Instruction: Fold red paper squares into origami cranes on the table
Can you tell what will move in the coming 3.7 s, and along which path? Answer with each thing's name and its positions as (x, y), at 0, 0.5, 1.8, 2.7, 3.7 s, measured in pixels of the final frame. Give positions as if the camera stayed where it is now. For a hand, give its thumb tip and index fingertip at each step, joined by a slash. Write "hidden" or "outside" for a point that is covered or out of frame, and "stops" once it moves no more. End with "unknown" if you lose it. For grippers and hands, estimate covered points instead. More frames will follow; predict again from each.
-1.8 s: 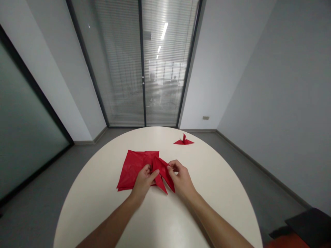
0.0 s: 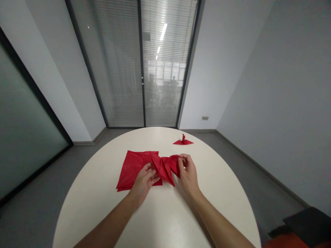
red origami crane paper: (165, 167) (166, 167) (163, 163) (159, 179) (139, 159)
left hand: (158, 170)/(156, 164) (152, 168)/(151, 164) (149, 167)/(150, 164) (143, 173)/(148, 161) (119, 163)/(122, 164)
right hand: (179, 157)/(178, 158) (186, 155)/(184, 154) (180, 157)/(180, 148) (179, 178)/(176, 153) (161, 164)/(151, 165)

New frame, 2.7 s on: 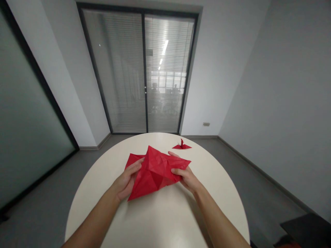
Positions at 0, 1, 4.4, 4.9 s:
red origami crane paper: (156, 172) (140, 157) (139, 165) (139, 165)
red origami crane paper: (182, 146) (182, 146) (164, 160) (160, 165)
left hand: (143, 165)/(148, 157) (124, 159)/(126, 160) (153, 161)/(151, 156) (161, 163)/(164, 164)
right hand: (172, 169)/(171, 151) (159, 162)/(150, 162) (166, 163)/(166, 155) (162, 163)/(162, 153)

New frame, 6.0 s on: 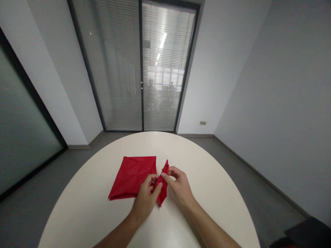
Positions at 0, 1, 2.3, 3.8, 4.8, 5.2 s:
red origami crane paper: (162, 185) (154, 179) (155, 177) (162, 184) (160, 178) (160, 182)
left hand: (162, 182)/(161, 179) (157, 177)/(155, 172) (157, 174)/(153, 178) (152, 175)/(156, 175) (153, 176)/(152, 178) (155, 177)/(155, 181)
right hand: (162, 173)/(162, 174) (159, 179)/(160, 173) (163, 182)/(160, 175) (162, 176)/(161, 176) (167, 171)/(169, 174) (160, 175)/(160, 178)

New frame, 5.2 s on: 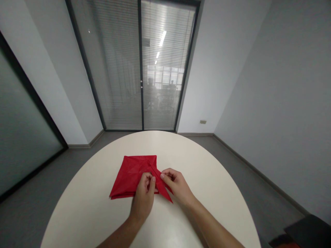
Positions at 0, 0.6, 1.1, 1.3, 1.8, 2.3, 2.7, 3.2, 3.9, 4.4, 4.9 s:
red origami crane paper: (159, 181) (160, 181) (161, 181) (161, 182) (160, 178) (160, 179) (158, 175) (159, 171) (157, 170) (157, 166) (154, 168)
left hand: (154, 177)/(154, 180) (156, 177)/(155, 181) (156, 176)/(156, 180) (156, 176)/(156, 178) (152, 174)/(150, 172) (152, 173)/(148, 172) (145, 170)/(146, 165) (145, 171)/(143, 166) (148, 174)/(146, 173) (146, 175)/(145, 169) (148, 173)/(145, 179)
right hand: (160, 175)/(159, 178) (163, 173)/(161, 174) (165, 171)/(162, 174) (162, 174)/(163, 174) (168, 169)/(167, 171) (176, 166)/(178, 168) (174, 168)/(172, 165) (175, 166)/(173, 168) (175, 167)/(166, 163) (167, 173)/(165, 173) (167, 178)/(172, 169)

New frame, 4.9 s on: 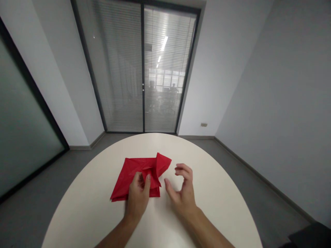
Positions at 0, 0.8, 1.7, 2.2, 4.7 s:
left hand: (150, 175)/(147, 180) (157, 184)/(154, 176) (158, 186)/(156, 179) (158, 188)/(157, 181) (143, 171)/(134, 164)
right hand: (168, 181)/(173, 171) (161, 183)/(165, 173) (167, 179)/(167, 177) (167, 177)/(170, 175) (179, 167)/(177, 169)

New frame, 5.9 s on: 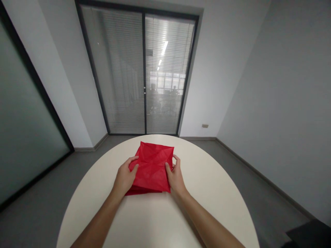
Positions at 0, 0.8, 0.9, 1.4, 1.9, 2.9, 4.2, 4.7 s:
red origami crane paper: (152, 167) (142, 175) (140, 175) (142, 175) (144, 176) (132, 172) (116, 163) (116, 163)
stack of red paper squares: (140, 192) (140, 192) (140, 192) (140, 192) (146, 176) (134, 175) (116, 164) (116, 164)
left hand: (138, 163)/(139, 157) (129, 178)/(132, 172) (130, 178)/(132, 172) (129, 179)/(132, 171) (130, 177)/(133, 171) (149, 177)/(143, 168) (155, 170)/(154, 161) (155, 170)/(154, 161)
right hand: (166, 162)/(170, 155) (151, 170)/(150, 162) (143, 170)/(142, 165) (134, 174)/(136, 164) (148, 168)/(150, 160) (176, 176)/(175, 171) unknown

